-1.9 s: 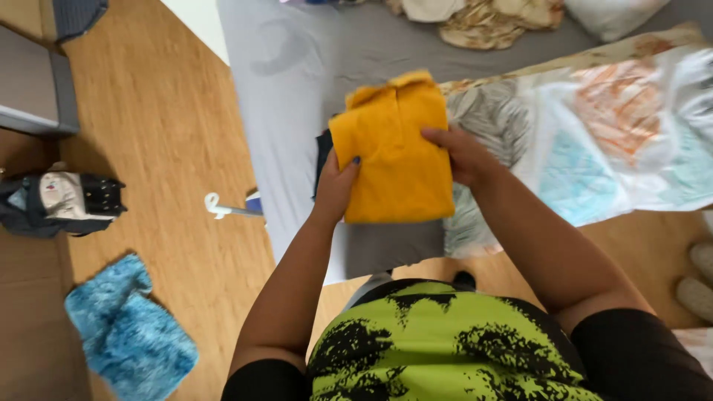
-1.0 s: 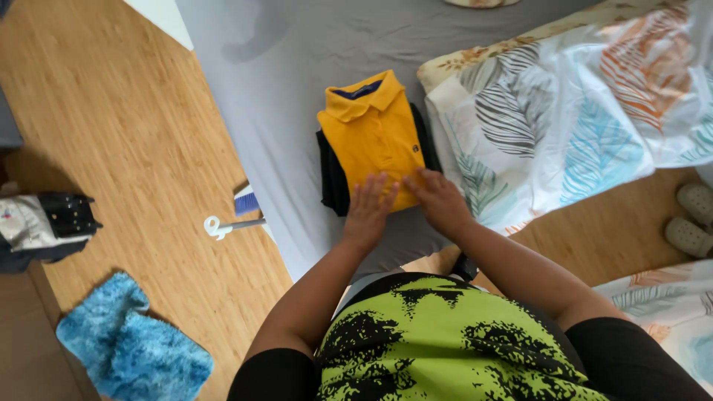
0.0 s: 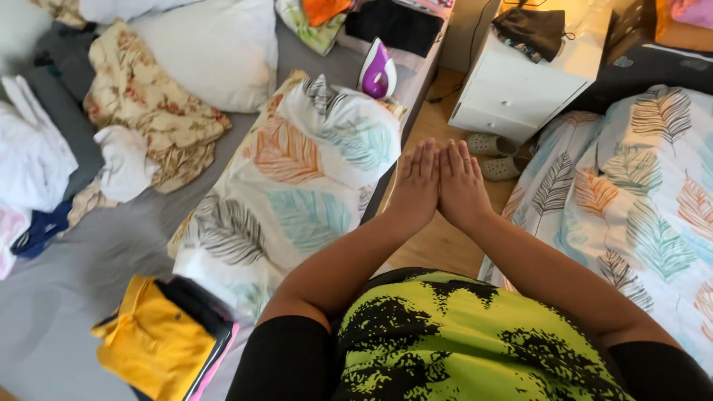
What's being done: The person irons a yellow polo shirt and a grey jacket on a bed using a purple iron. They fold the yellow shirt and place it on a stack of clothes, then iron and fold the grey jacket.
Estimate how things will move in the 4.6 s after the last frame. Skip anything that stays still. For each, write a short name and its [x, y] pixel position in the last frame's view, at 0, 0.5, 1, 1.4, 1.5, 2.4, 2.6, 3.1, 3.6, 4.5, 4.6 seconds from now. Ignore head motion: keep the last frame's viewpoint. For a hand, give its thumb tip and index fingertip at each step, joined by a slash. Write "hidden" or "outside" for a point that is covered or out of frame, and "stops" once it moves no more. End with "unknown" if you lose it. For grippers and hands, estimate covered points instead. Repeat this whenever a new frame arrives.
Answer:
grey zip jacket: hidden outside outside outside outside outside outside outside [503, 73] [375, 166] [341, 173]
left hand: [434, 185]/[438, 150] [451, 113]/[455, 70] [461, 73]/[458, 33] [465, 49]/[453, 18] [459, 43]/[449, 18] [480, 23]/[478, 1] [471, 2]/outside outside [395, 76]/[396, 59] [288, 243]/[278, 216] [242, 205]/[226, 197]
right hand: [441, 188]/[443, 149] [451, 116]/[466, 71] [467, 53]/[468, 27] outside outside outside outside outside [516, 14]/outside [450, 57]/[436, 48] [389, 48]/[381, 41]

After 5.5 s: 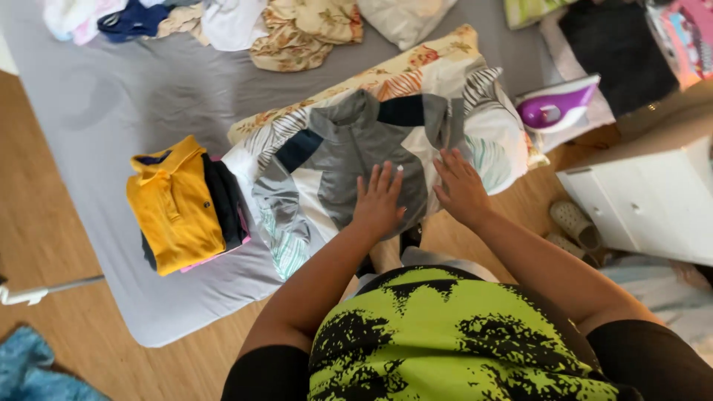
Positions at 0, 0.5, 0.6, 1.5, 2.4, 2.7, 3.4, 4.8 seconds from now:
grey zip jacket: [359, 167] [324, 193] stops
purple and white iron: [556, 106] [556, 106] [556, 106] [410, 185] [318, 235] [287, 213] [287, 245] [283, 224]
left hand: [402, 212]/[399, 173] [492, 153]/[504, 102] [496, 132]/[508, 83] [373, 158]/[371, 142] [290, 218]/[266, 215] [261, 236]/[254, 232] [314, 250]/[301, 226] [314, 244]/[308, 221]
right hand: [434, 189]/[434, 159] [504, 143]/[527, 106] [507, 134]/[540, 96] [434, 217]/[428, 187] [338, 239]/[331, 203] [305, 208]/[297, 175] [310, 243]/[297, 212] [309, 223]/[294, 194]

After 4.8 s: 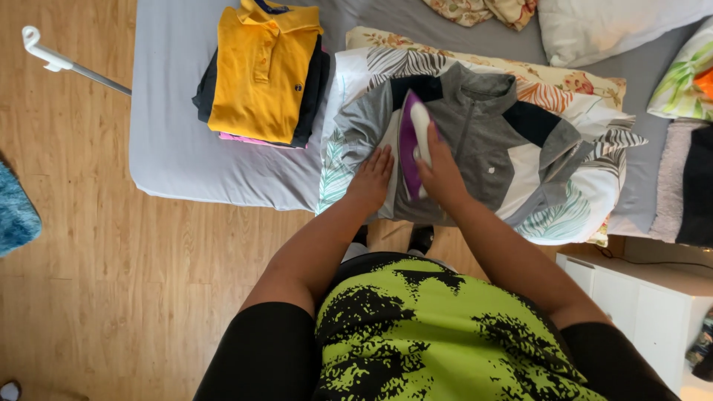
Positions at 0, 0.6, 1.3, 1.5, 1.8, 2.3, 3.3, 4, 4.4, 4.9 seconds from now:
purple and white iron: [417, 145] [435, 148] [439, 133] [434, 166] [431, 150] [411, 164] [470, 183] [476, 147] [472, 152] [458, 212]
left hand: [383, 181]/[392, 157] [382, 186]/[391, 161] [380, 186]/[390, 159] [383, 186]/[394, 160] [383, 183]/[392, 155] [376, 183]/[385, 156] [412, 186]/[428, 156] [408, 181]/[426, 155] [409, 183]/[424, 154] [411, 197]/[420, 160]
right hand: [419, 160]/[431, 123] [435, 160]/[445, 127] [441, 143]/[447, 112] [430, 182]/[436, 154] [430, 165]/[430, 136] [409, 190]/[397, 165] [463, 202]/[465, 172] [472, 159]/[474, 131] [466, 166]/[467, 138] [452, 238]/[451, 212]

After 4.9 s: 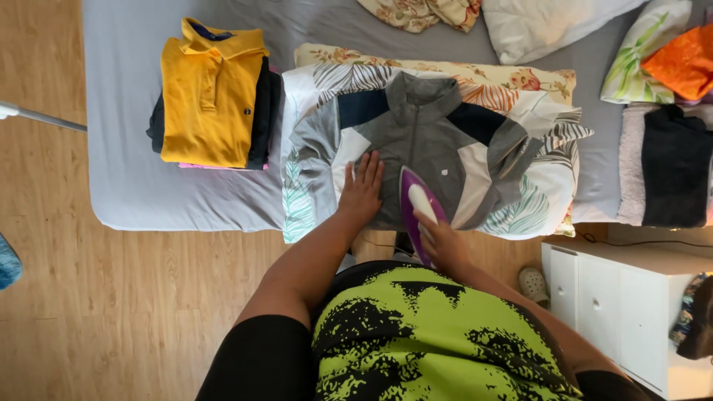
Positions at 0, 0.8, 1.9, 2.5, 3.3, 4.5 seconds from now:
purple and white iron: [422, 212] [396, 166] [448, 179] [475, 164] [465, 178] [390, 194]
left hand: [377, 201]/[381, 164] [371, 210]/[372, 169] [395, 197]/[409, 170] [407, 210]/[414, 175] [414, 212]/[414, 180] [349, 133]/[344, 130]
right hand: [420, 237]/[416, 212] [394, 185]/[388, 158] [444, 197]/[443, 170] [477, 180]/[472, 148] [465, 207]/[480, 161] [391, 222]/[398, 181]

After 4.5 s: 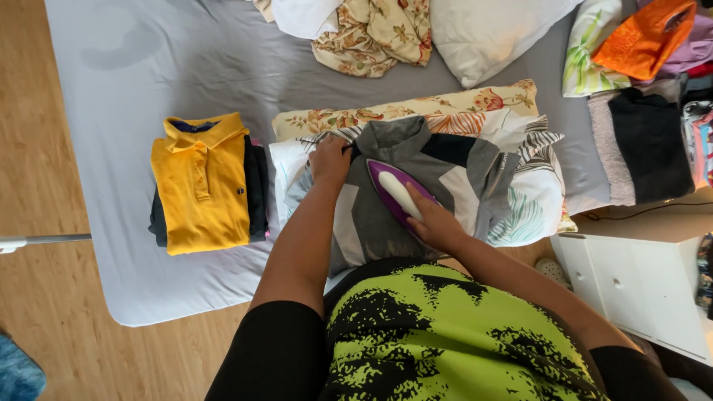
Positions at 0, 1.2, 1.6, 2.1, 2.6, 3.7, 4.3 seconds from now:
purple and white iron: [400, 197] [406, 203] [418, 179] [426, 185] [431, 181] [456, 220] [394, 199]
left hand: [350, 150]/[345, 149] [359, 190]/[358, 166] [395, 205]/[392, 175] [400, 206]/[394, 174] [399, 205]/[393, 174] [400, 224]/[397, 194] [370, 241]/[364, 207]
right hand: [407, 223]/[405, 183] [411, 224]/[415, 187] [422, 189]/[436, 159] [427, 194]/[436, 162] [433, 194]/[444, 164] [458, 239]/[458, 204] [399, 210]/[404, 181]

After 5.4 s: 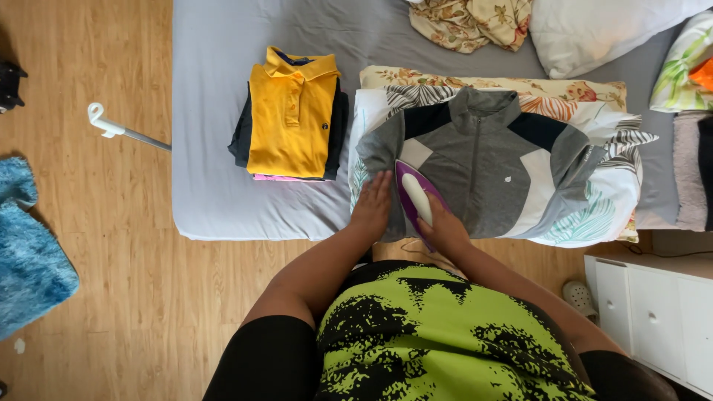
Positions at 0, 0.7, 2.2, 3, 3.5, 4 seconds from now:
purple and white iron: [419, 203] [417, 185] [442, 192] [446, 176] [427, 169] [437, 194]
left hand: [383, 205]/[389, 187] [379, 212]/[386, 188] [396, 213]/[406, 193] [390, 208]/[391, 179] [394, 207]/[396, 176] [395, 214]/[400, 192]
right hand: [417, 220]/[425, 193] [413, 195]/[426, 177] [443, 200]/[454, 186] [445, 184]/[457, 172] [428, 177]/[439, 159] [437, 205]/[450, 192]

